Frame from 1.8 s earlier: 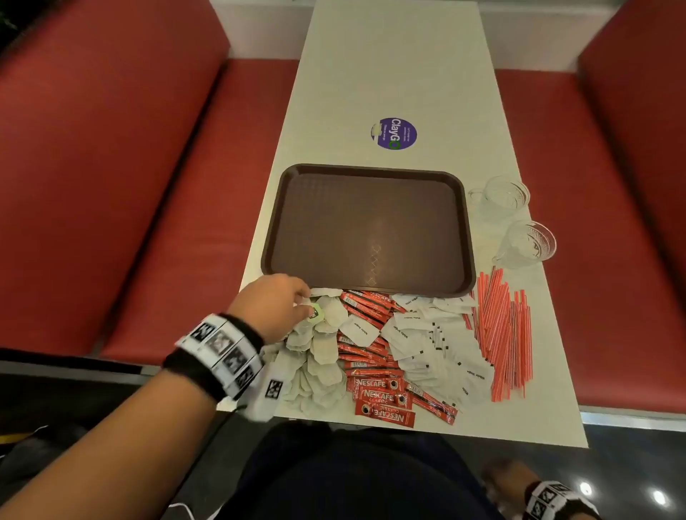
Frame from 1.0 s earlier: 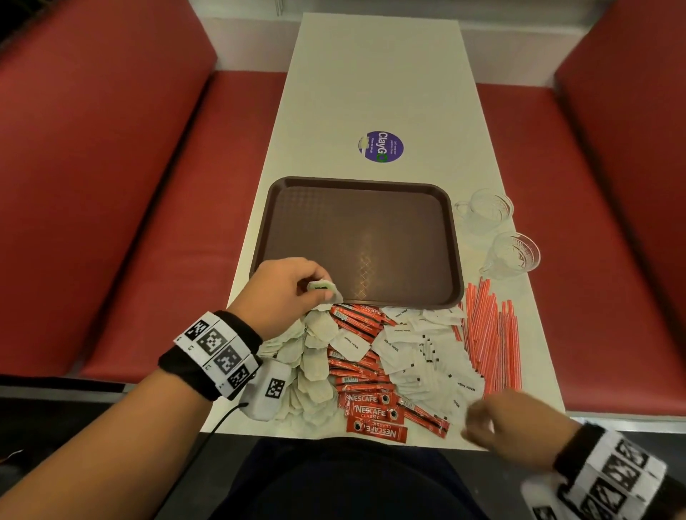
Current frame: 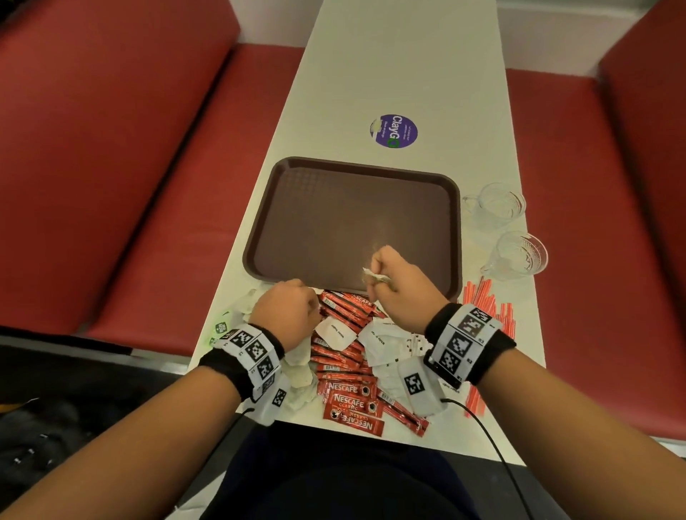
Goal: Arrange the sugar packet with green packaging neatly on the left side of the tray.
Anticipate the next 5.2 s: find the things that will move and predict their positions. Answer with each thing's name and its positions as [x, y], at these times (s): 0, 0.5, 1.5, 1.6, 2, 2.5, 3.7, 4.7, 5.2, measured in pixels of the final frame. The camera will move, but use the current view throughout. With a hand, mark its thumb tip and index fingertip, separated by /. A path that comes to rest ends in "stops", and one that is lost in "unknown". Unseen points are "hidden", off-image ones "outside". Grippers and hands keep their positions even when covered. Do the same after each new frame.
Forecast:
tea bag with green tag: [375, 276] [324, 245] [335, 259] [336, 260] [336, 239] [309, 216] [285, 184] [270, 178] [270, 178]
tea bag with green tag: hidden [298, 245] [284, 174] [284, 178] [287, 177] [276, 173] [276, 173] hidden hidden
tea bag with green tag: hidden hidden hidden hidden hidden hidden hidden [263, 301] [269, 260]
tea bag with green tag: hidden [300, 291] [300, 291] [300, 291] [300, 291] [300, 291] [300, 291] [298, 283] [305, 252]
left hand: [319, 304]/[317, 304] [293, 235]/[297, 232] [273, 179]/[272, 177] [272, 180]/[273, 176] [287, 183]/[286, 181] [309, 216]/[312, 211] [283, 192]/[287, 183] [259, 319]/[269, 300] [266, 253]/[274, 253]
right hand: [377, 283]/[374, 280] [305, 253]/[304, 252] [326, 260]/[322, 276] [327, 260]/[323, 277] [330, 247]/[332, 247] [306, 220]/[310, 227] [325, 291]/[322, 290] [309, 282]/[304, 282] [300, 257]/[309, 259]

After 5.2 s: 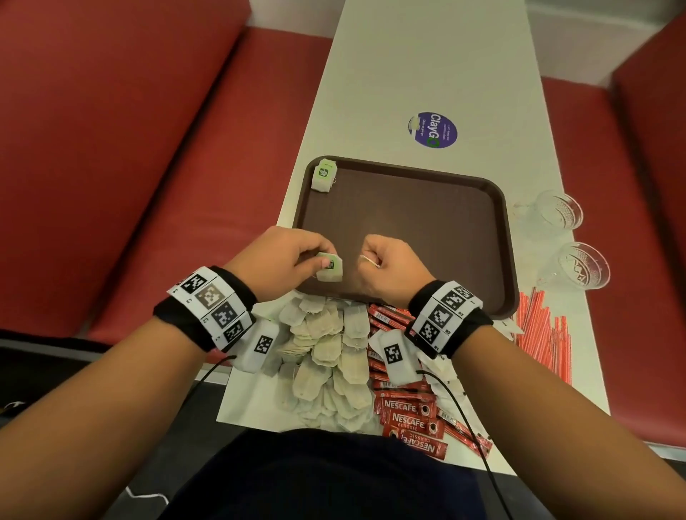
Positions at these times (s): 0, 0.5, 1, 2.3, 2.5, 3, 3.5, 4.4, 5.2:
tea bag with green tag: [330, 268] [337, 227] [322, 181] hidden hidden hidden hidden hidden hidden
tea bag with green tag: [370, 261] [361, 238] [372, 229] [330, 188] [319, 191] [323, 192] [321, 190] [317, 183] [317, 183]
tea bag with green tag: hidden hidden hidden hidden hidden hidden hidden [317, 294] [333, 267]
tea bag with green tag: hidden hidden hidden hidden hidden hidden hidden [347, 299] [353, 262]
left hand: [327, 261]/[336, 261] [336, 231]/[339, 223] [322, 187]/[311, 172] [327, 181]/[325, 180] [316, 184]/[312, 181] [331, 181]/[313, 176] [351, 188]/[340, 186] [317, 284]/[319, 286] [333, 254]/[337, 257]
right hand: [362, 266]/[373, 268] [337, 237]/[340, 234] [367, 233]/[375, 235] [355, 242]/[358, 231] [357, 286]/[357, 287] [363, 299]/[357, 295] [359, 315]/[354, 301] [356, 296]/[355, 300] [334, 273]/[342, 271]

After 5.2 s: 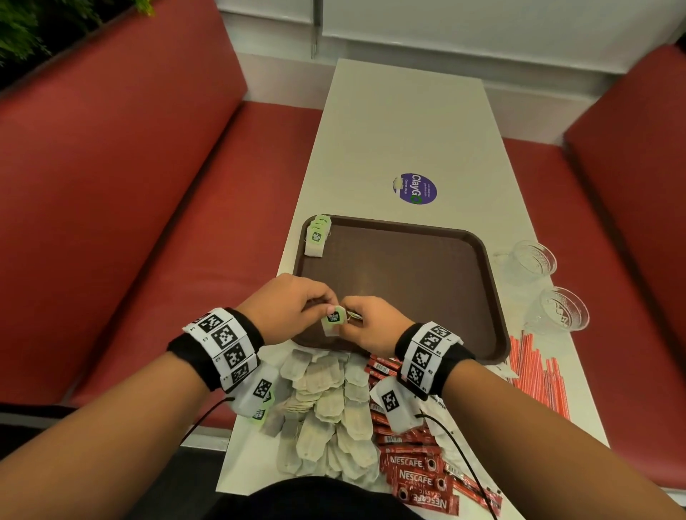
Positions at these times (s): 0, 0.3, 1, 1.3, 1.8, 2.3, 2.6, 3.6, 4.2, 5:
tea bag with green tag: [333, 319] [333, 294] [315, 242] [315, 247] hidden hidden hidden hidden hidden hidden
tea bag with green tag: [354, 315] [355, 295] [364, 284] [360, 282] [344, 261] [313, 248] [314, 249] [322, 274] hidden hidden
tea bag with green tag: hidden hidden hidden hidden hidden hidden hidden hidden [345, 354] [330, 259]
tea bag with green tag: hidden hidden hidden hidden hidden hidden hidden hidden [376, 348] [364, 274]
left hand: [333, 308]/[337, 310] [332, 303]/[332, 295] [315, 247]/[305, 234] [318, 239]/[303, 224] [341, 276]/[333, 274] [317, 259]/[302, 244] [317, 261]/[298, 245] [329, 374]/[325, 373] [352, 333]/[351, 335] [323, 269]/[321, 267]
right hand: [334, 325]/[342, 323] [329, 300]/[335, 300] [361, 292]/[367, 291] [357, 288]/[360, 290] [347, 269]/[349, 264] [357, 353]/[356, 343] [358, 352]/[355, 344] [360, 385]/[362, 381] [371, 320]/[378, 329] [347, 275]/[348, 266]

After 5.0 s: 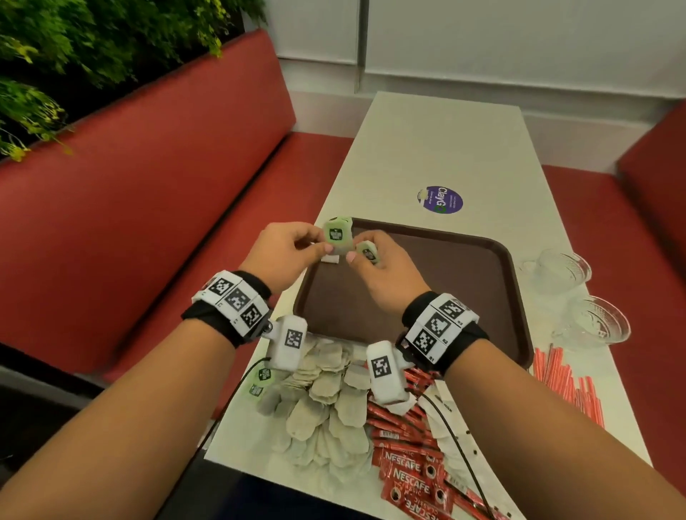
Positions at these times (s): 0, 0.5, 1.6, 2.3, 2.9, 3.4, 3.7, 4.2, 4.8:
tea bag with green tag: [337, 237] [330, 253] hidden hidden hidden hidden hidden hidden hidden
tea bag with green tag: [368, 253] [376, 253] [357, 266] [325, 256] stops
tea bag with green tag: hidden hidden hidden hidden hidden [298, 346] [295, 349] [312, 330] [330, 296]
tea bag with green tag: hidden hidden hidden hidden hidden hidden hidden [338, 346] [360, 291]
tea bag with green tag: hidden hidden hidden hidden hidden hidden hidden [341, 344] [363, 290]
left hand: [329, 247]/[328, 246] [325, 257]/[319, 251] [361, 257]/[361, 257] [324, 244]/[324, 239] [325, 269]/[328, 255] [308, 328]/[316, 322] [286, 368]/[307, 348] [309, 327]/[319, 327] [333, 291]/[335, 289]
right hand: [350, 252]/[354, 245] [373, 255]/[371, 255] [352, 260]/[357, 266] [349, 238]/[344, 217] [346, 240]/[343, 223] [330, 297]/[329, 291] [326, 374]/[326, 359] [336, 341]/[341, 341] [337, 291]/[341, 294]

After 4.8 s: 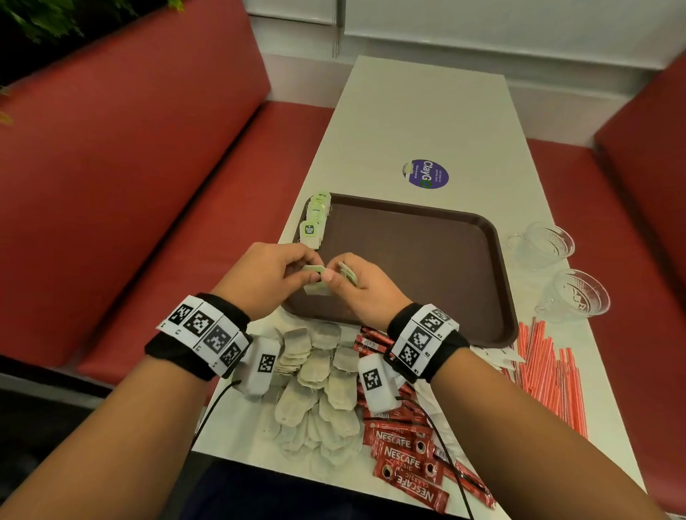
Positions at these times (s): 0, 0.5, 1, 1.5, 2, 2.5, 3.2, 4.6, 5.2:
tea bag with green tag: [315, 279] [324, 252] [309, 239] [313, 249] [311, 250] hidden hidden hidden hidden
tea bag with green tag: [347, 272] [352, 262] [355, 253] [358, 249] [362, 245] [349, 253] [312, 243] [310, 255] hidden
tea bag with green tag: [349, 271] [355, 259] [358, 249] [363, 244] [371, 239] [368, 250] [365, 248] [352, 250] [332, 244]
left hand: [319, 274]/[321, 272] [318, 261]/[316, 261] [305, 245]/[291, 235] [328, 221]/[306, 222] [329, 231]/[310, 221] [322, 241]/[310, 239] [313, 235]/[310, 235] [323, 243]/[302, 236] [325, 241]/[325, 238]
right hand: [323, 273]/[327, 276] [331, 261]/[328, 259] [355, 260]/[350, 259] [358, 258]/[352, 257] [357, 246]/[354, 247] [344, 255]/[347, 255] [358, 253]/[362, 244] [349, 252]/[346, 252] [338, 268]/[350, 244]

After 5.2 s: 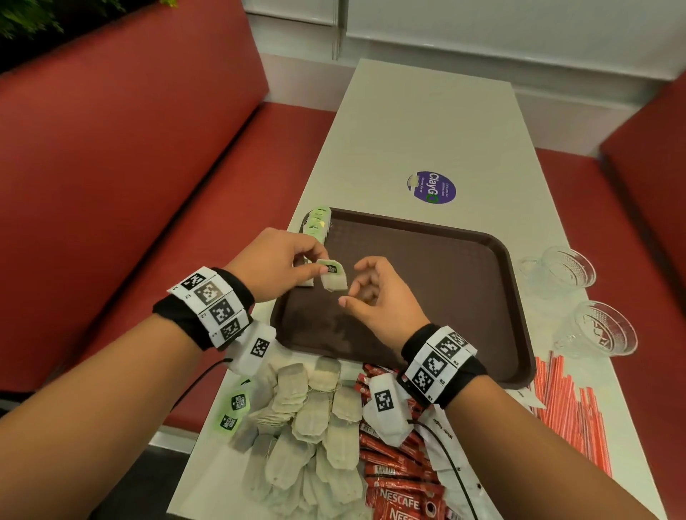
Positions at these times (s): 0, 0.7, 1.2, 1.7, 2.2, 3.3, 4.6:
tea bag with green tag: [333, 274] [304, 279] [304, 277] [298, 292] [298, 292] hidden hidden
tea bag with green tag: [324, 374] [324, 378] [319, 368] [359, 357] [358, 371] [374, 314] [353, 309]
tea bag with green tag: [292, 380] [292, 380] [292, 380] [289, 386] [312, 370] [301, 280] hidden
left hand: [326, 269]/[325, 266] [301, 269]/[299, 260] [314, 288]/[315, 275] [294, 400]/[293, 380] [306, 362]/[313, 361] [294, 281]/[282, 260] [353, 299]/[351, 299]
right hand: [339, 299]/[353, 272] [323, 396]/[313, 371] [325, 361]/[328, 362] [355, 361]/[368, 371] [330, 383]/[333, 367] [369, 320]/[367, 322] [350, 312]/[349, 307]

